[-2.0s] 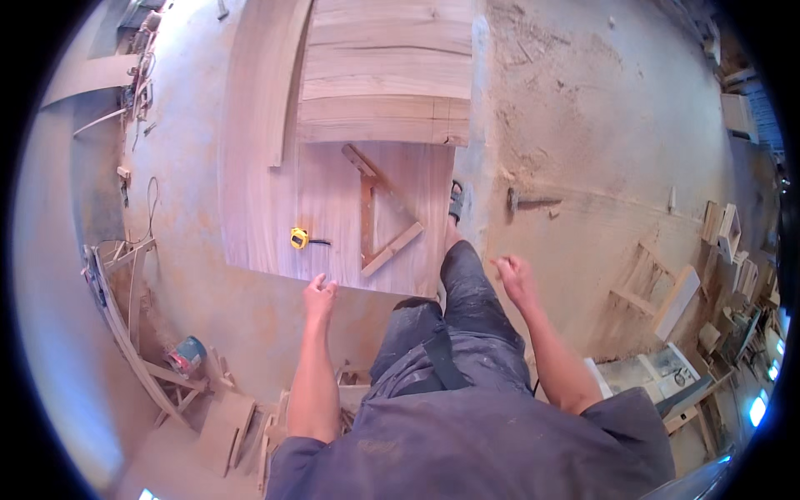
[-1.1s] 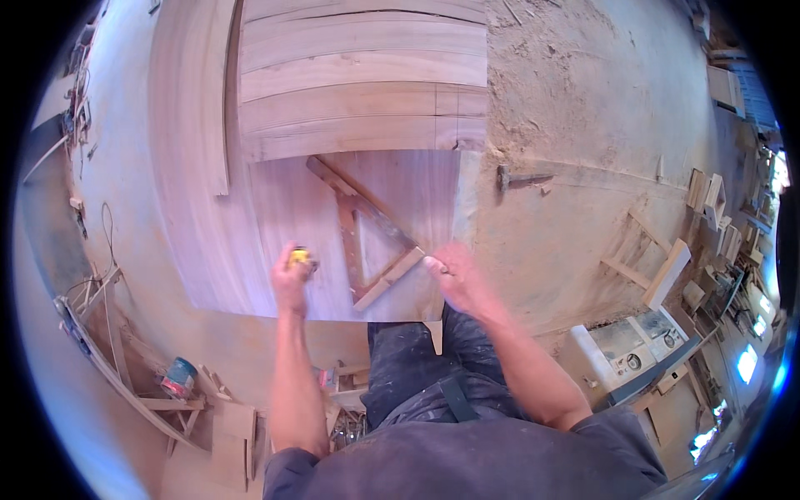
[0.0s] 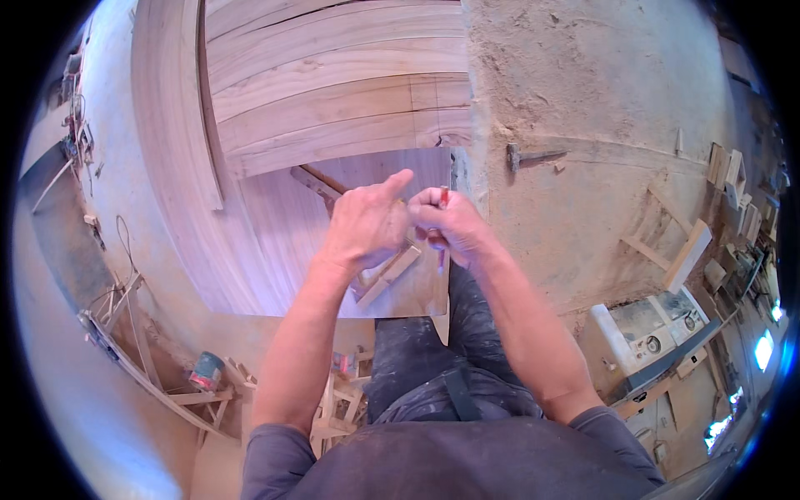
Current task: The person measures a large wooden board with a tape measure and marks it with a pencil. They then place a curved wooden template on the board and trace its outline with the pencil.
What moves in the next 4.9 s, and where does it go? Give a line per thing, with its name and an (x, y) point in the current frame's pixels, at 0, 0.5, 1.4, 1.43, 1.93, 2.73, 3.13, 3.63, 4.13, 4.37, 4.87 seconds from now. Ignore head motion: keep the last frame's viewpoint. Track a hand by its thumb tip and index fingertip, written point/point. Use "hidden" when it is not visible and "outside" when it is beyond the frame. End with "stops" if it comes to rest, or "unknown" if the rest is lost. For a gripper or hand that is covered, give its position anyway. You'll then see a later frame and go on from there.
yellow tape measure: (364, 207) (318, 175) (287, 160) (291, 159) (313, 145) (318, 142) stops
red pencil: (442, 225) (530, 188) (554, 169) (549, 170) (490, 178) (485, 173) stops
left hand: (395, 209)/(399, 176) (339, 170)/(329, 167) (305, 154)/(297, 153) (308, 154)/(300, 153) (330, 142)/(317, 141) (336, 141)/(321, 138) stops
right hand: (415, 208)/(420, 207) (545, 154)/(545, 158) (576, 128)/(575, 136) (566, 127)/(564, 135) (492, 129)/(489, 141) (485, 127)/(483, 142) stops

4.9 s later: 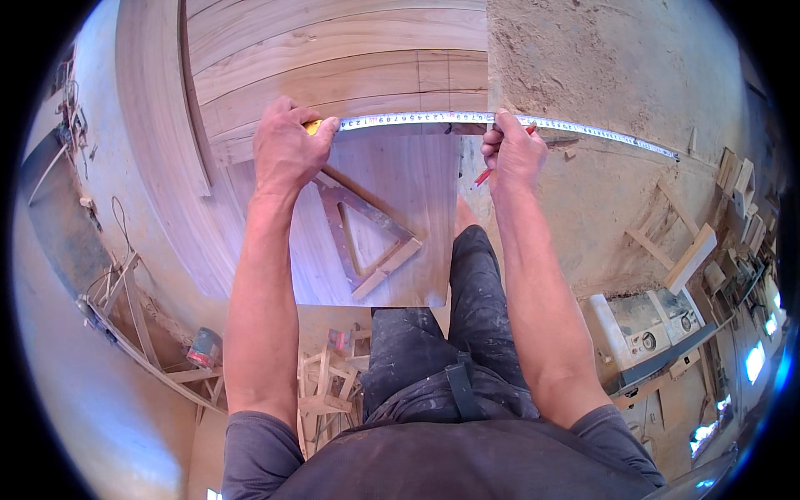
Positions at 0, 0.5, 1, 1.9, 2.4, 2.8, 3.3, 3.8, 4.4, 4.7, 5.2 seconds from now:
yellow tape measure: (312, 126) (313, 127) (312, 126) (313, 124) (313, 124) (311, 124) (308, 99) stops
red pencil: (494, 165) (493, 165) (493, 165) (494, 165) (495, 167) (496, 165) (499, 149) stops
left hand: (333, 122)/(319, 121) (334, 122)/(320, 121) (334, 123)/(319, 119) (334, 121)/(320, 120) (334, 121)/(319, 121) (333, 121)/(317, 120) (331, 97)/(312, 97) stops
right hand: (501, 110)/(499, 123) (501, 111)/(499, 122) (500, 110)/(499, 122) (499, 109)/(500, 123) (500, 108)/(498, 121) (502, 107)/(501, 121) (503, 88)/(503, 102) stops

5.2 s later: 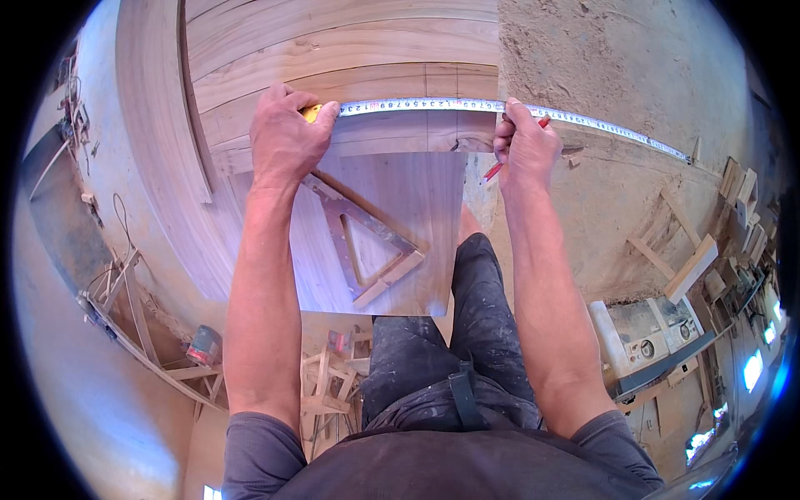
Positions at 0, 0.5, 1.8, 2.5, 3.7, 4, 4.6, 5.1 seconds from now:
yellow tape measure: (311, 112) (312, 112) (304, 261) (283, 254) stops
red pencil: (504, 160) (505, 159) (495, 254) (501, 229) (499, 361) (534, 366) (590, 373) (624, 375)
short wooden plank with pencil lines: (359, 132) (359, 132) (359, 132) (359, 132) (389, 285) (434, 372) (456, 387) (583, 348)
left hand: (333, 107)/(317, 105) (333, 106)/(314, 105) (322, 249)/(310, 246) (289, 247)/(262, 239) (382, 317)/(374, 283) (403, 363)/(409, 333) (403, 415)/(403, 385) (586, 344)/(572, 323)
right hand: (510, 101)/(510, 116) (509, 101)/(508, 116) (494, 202)/(479, 211) (523, 179)/(500, 183) (489, 345)/(493, 326) (510, 425)/(517, 392) (558, 415)/(577, 390) (593, 386)/(623, 361)

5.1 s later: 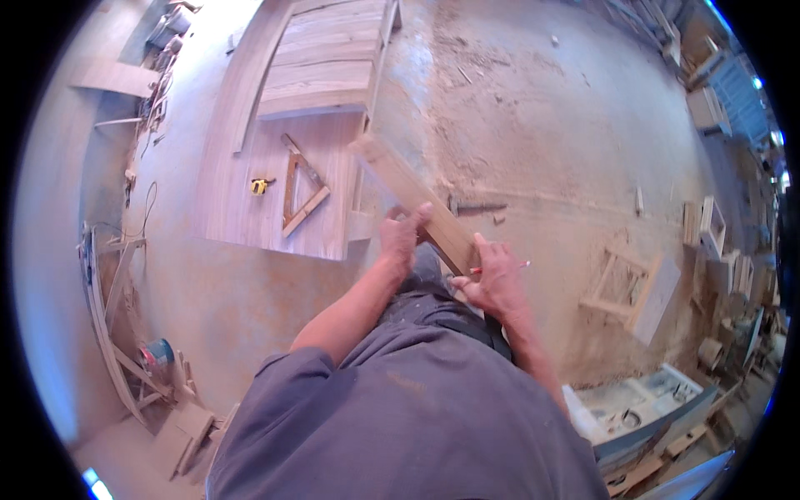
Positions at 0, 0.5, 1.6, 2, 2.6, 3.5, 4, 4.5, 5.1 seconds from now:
short wooden plank with pencil lines: (416, 204) (536, 198) outside outside outside outside outside outside outside
long curved wooden template: (258, 69) (258, 69) (258, 69) (258, 69) (258, 69) (258, 69) (258, 69) (264, 51) (259, 65)
left hand: (423, 209)/(416, 207) (445, 145)/(432, 139) (379, 88)/(369, 96) (348, 48)/(330, 53) (359, 29)/(336, 42) (318, 146)/(322, 163) (308, 138)/(308, 162) (307, 56)/(297, 70) (309, 53)/(298, 67)
right hand: (462, 280)/(483, 238) (544, 223)/(547, 221) outside outside outside outside outside (290, 16)/(284, 19) (289, 28)/(277, 36)

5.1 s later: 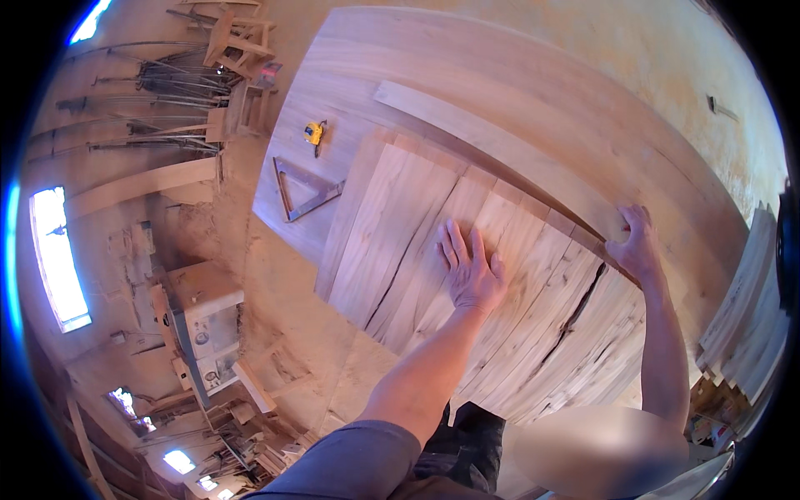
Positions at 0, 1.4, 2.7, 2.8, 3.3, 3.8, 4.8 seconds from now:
short wooden plank with pencil lines: (631, 367) (631, 367) (631, 367) (631, 367) (631, 367) (631, 367) (598, 386)
long curved wooden template: (519, 156) (524, 172) (539, 206) (538, 206) (542, 220) (555, 236) (545, 231)
left hand: (497, 258)/(472, 229) (504, 263)/(482, 232) (532, 189)/(528, 181) (533, 190)/(528, 181) (524, 200)/(516, 194) (517, 184)/(517, 172) (514, 182)/(513, 171)
right hand: (613, 243)/(617, 207) (632, 251)/(623, 232) (631, 258)/(625, 236) (630, 260)/(625, 236) (571, 244)/(579, 216) (604, 378)/(615, 368) (533, 447)/(537, 446)

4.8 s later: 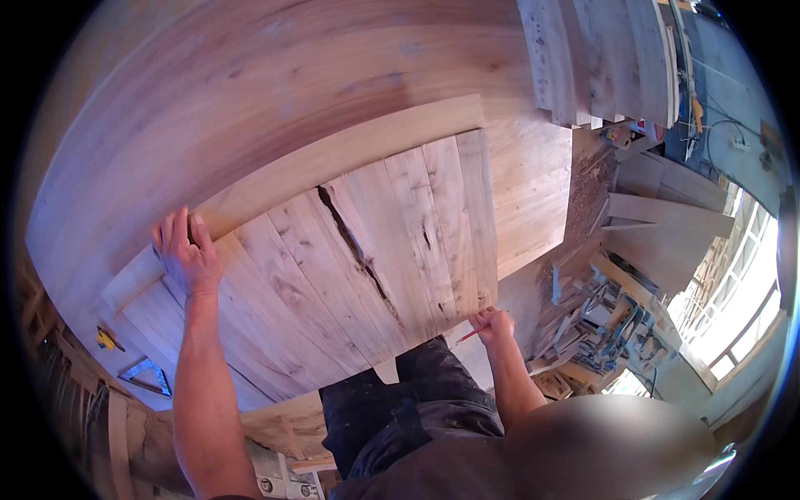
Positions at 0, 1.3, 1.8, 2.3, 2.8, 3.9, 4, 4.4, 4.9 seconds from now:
red pencil: (474, 332) (441, 353) (468, 339) (477, 338) hidden hidden hidden hidden hidden
short wooden plank with pencil lines: (479, 219) (481, 223) (473, 222) (473, 220) (473, 221) (508, 189) (497, 177) (504, 172) (507, 187)
long curved wooden template: (288, 175) (293, 173) (288, 176) (289, 175) (286, 175) (246, 197) stops
right hand: (485, 311)/(486, 307) (450, 330)/(452, 323) (477, 317)/(481, 318) (481, 310)/(485, 314) (490, 226)/(484, 211) (500, 172)/(500, 168) (497, 163)/(495, 158) (497, 156)/(496, 154) (491, 164)/(487, 158)

